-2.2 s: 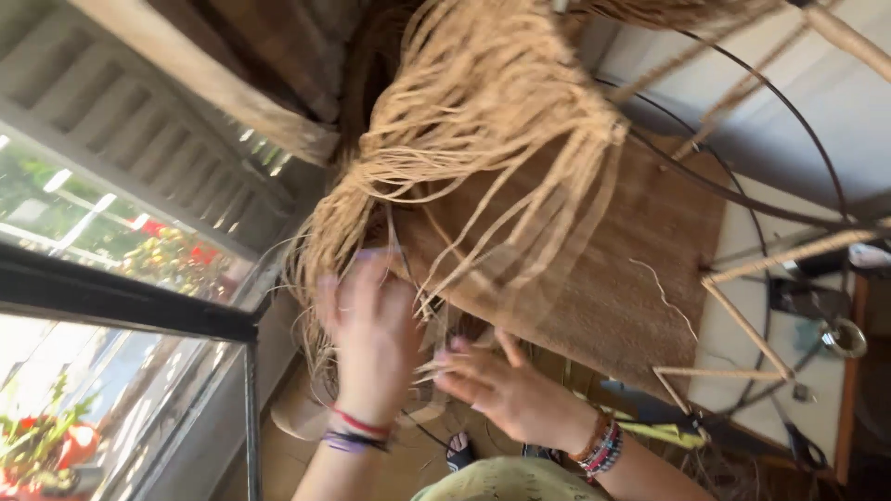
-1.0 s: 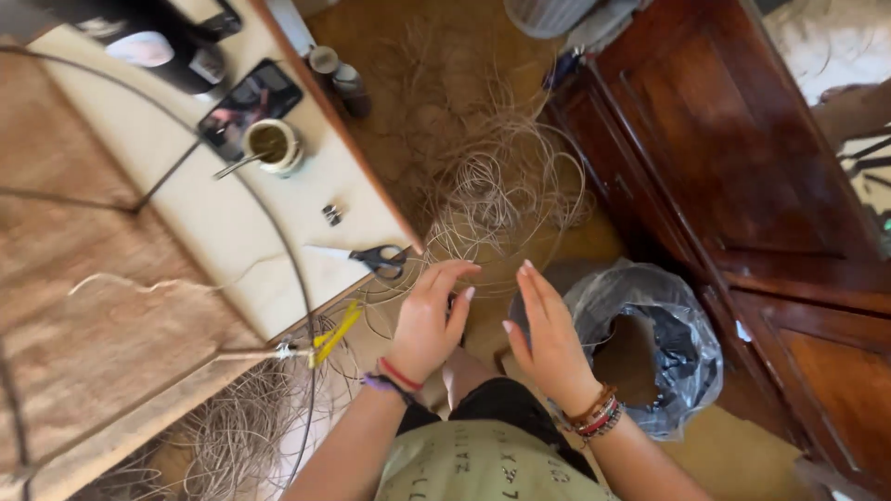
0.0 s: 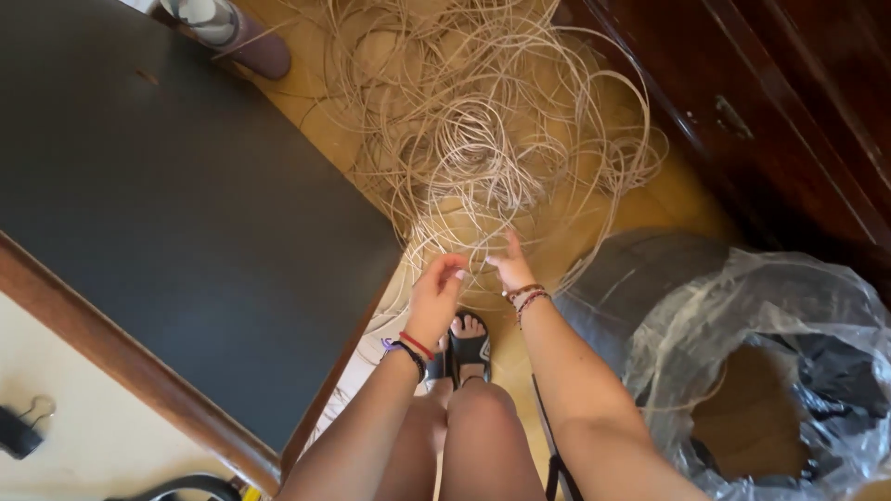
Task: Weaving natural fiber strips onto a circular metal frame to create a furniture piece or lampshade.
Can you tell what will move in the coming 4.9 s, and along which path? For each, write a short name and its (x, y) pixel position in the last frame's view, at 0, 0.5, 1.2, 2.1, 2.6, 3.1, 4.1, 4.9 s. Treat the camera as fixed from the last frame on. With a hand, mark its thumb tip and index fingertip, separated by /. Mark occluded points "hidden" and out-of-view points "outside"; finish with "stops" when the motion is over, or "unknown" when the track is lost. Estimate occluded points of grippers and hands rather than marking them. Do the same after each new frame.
long tan fiber strand: (498, 256) (541, 299) (724, 462) hidden hidden hidden hidden hidden
left hand: (459, 275)/(465, 260) (473, 264)/(493, 252) (684, 294)/(625, 156) unknown
right hand: (488, 258)/(510, 229) (554, 320)/(545, 305) outside unknown

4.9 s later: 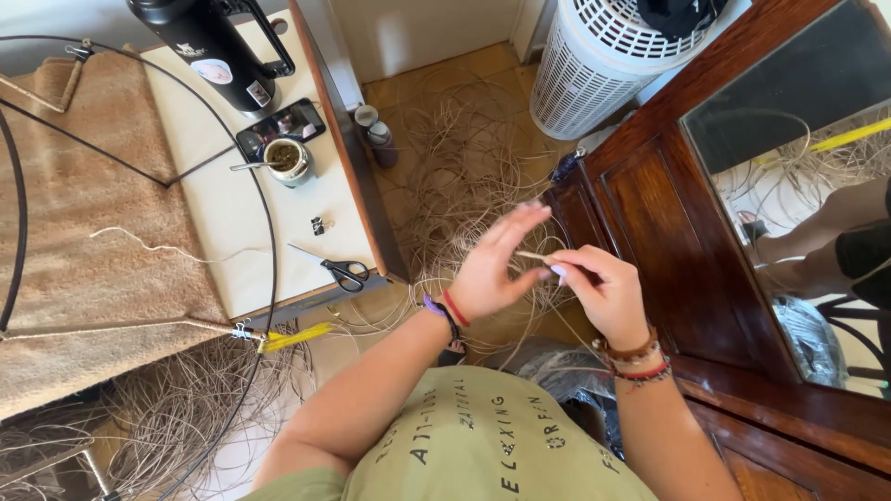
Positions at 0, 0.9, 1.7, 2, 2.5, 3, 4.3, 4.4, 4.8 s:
long tan fiber strand: (537, 257) (505, 250) (520, 253) (484, 253) (458, 233) (470, 176) (463, 187) (468, 195) (455, 189)
left hand: (543, 269)/(547, 210) (447, 191)/(452, 209) (503, 262)/(501, 261) (427, 239)/(431, 244) (400, 212)/(405, 213) (438, 201)/(439, 192) (434, 216)/(447, 176) (420, 220)/(431, 176) (425, 219)/(440, 163)
right hand: (556, 263)/(549, 260) (552, 263)/(549, 262) (530, 267)/(539, 259) (530, 239)/(529, 235) (513, 200)/(519, 199) (505, 156)/(498, 157) (513, 139)/(508, 146) (542, 116)/(534, 135) (563, 186)/(533, 187)

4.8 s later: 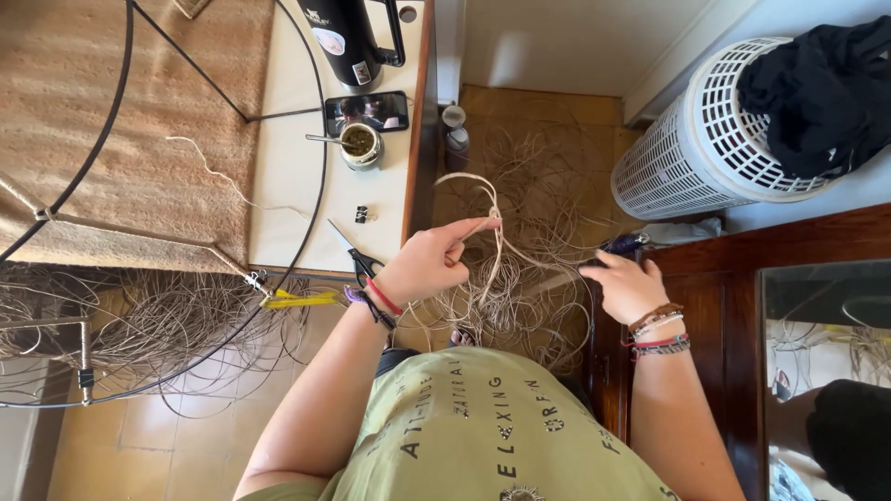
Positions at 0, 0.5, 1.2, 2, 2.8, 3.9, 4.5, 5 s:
long tan fiber strand: (501, 244) (503, 257) (525, 276) (524, 281) (562, 261) (540, 276) (529, 259) (517, 242)
left hand: (457, 270)/(496, 222) (483, 277)/(517, 238) (458, 272)/(460, 258) (450, 240)/(458, 240) (524, 267)/(530, 258) (492, 248)/(489, 235) (519, 252)/(521, 254) (480, 223)/(482, 223)
right hand: (608, 282)/(579, 268) (543, 253)/(538, 236) (564, 255)/(558, 256) (573, 239)/(558, 240) (563, 250)/(562, 251) (563, 259)/(556, 255) (559, 253)/(560, 248) (606, 298)/(602, 297)

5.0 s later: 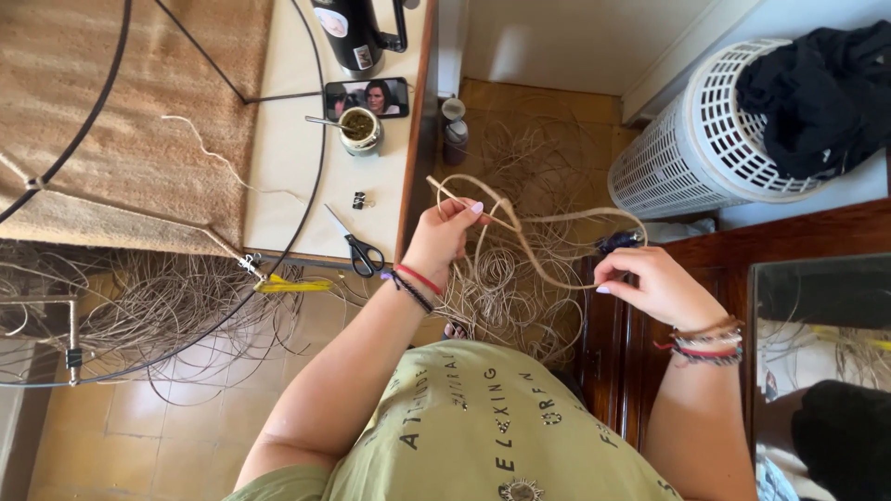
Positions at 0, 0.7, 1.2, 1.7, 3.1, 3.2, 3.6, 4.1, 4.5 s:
long tan fiber strand: (518, 230) (547, 259) (545, 251) (544, 260) (567, 182) (544, 215) (522, 210) (531, 247) (442, 293)
left hand: (482, 209)/(483, 210) (501, 227)/(505, 240) (551, 273)/(549, 218) (537, 274)/(544, 233) (524, 290)/(526, 285) (525, 246)/(538, 228) (527, 248)/(533, 280) (490, 282)/(507, 305) (343, 247)/(360, 257)
right hand: (605, 288)/(601, 287) (596, 227)/(587, 221) (566, 243)/(568, 239) (567, 241)/(569, 242) (574, 206)/(548, 220) (556, 232)/(536, 249) (552, 241)/(518, 221) (524, 246)/(487, 259) (506, 280)/(497, 283)

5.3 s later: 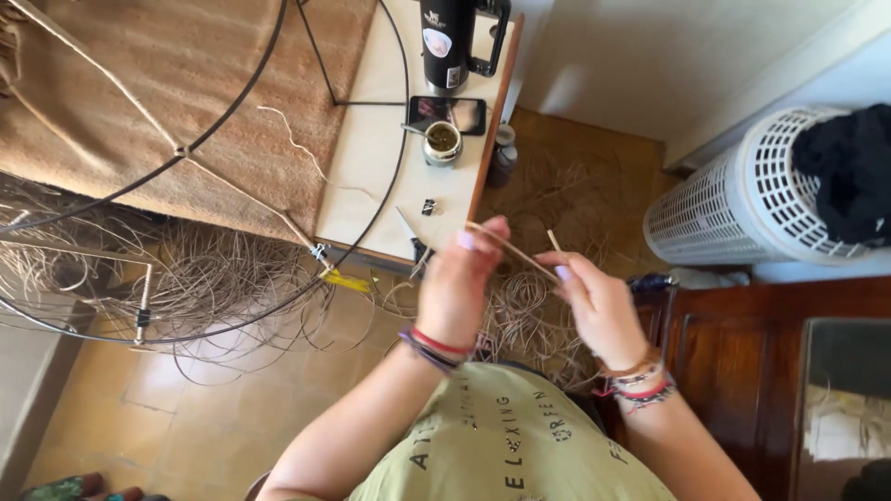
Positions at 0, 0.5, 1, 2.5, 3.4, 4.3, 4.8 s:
long tan fiber strand: (515, 253) (550, 260) (544, 248) (573, 235) (594, 265) (573, 246) (573, 253)
left hand: (476, 237)/(495, 247) (528, 245)/(469, 200) (548, 255)/(470, 216) (411, 224)/(455, 218) (578, 258)/(576, 196) (546, 225)/(558, 175) (561, 225)/(563, 174)
right hand: (564, 271)/(541, 258) (602, 238)/(585, 231) (557, 257)/(537, 258) (646, 235)/(628, 232) (583, 234)/(563, 229) (612, 222)/(592, 224) (604, 221)/(587, 228)

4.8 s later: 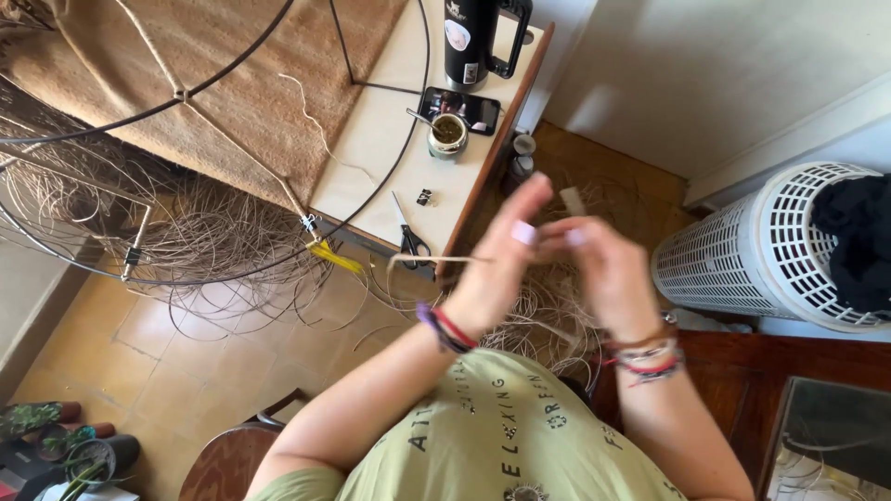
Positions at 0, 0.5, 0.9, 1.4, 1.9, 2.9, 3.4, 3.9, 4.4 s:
long tan fiber strand: (536, 255) (539, 257) (543, 245) (531, 260) (538, 256) (538, 247) (547, 243) (557, 233) (550, 229)
left hand: (520, 221)/(534, 171) (519, 223)/(517, 169) (510, 230)/(516, 180) (520, 231)/(524, 183) (526, 226)/(540, 183) (497, 218)/(495, 161) (428, 187)/(460, 152) (405, 183)/(449, 150) (418, 186)/(455, 161)
right hand: (576, 229)/(559, 234) (592, 234)/(576, 236) (597, 242)/(584, 241) (545, 236)/(531, 236) (558, 243)/(553, 257) (576, 243)/(566, 242) (613, 245)/(599, 252) (619, 238)/(602, 247) (621, 239)/(605, 243)

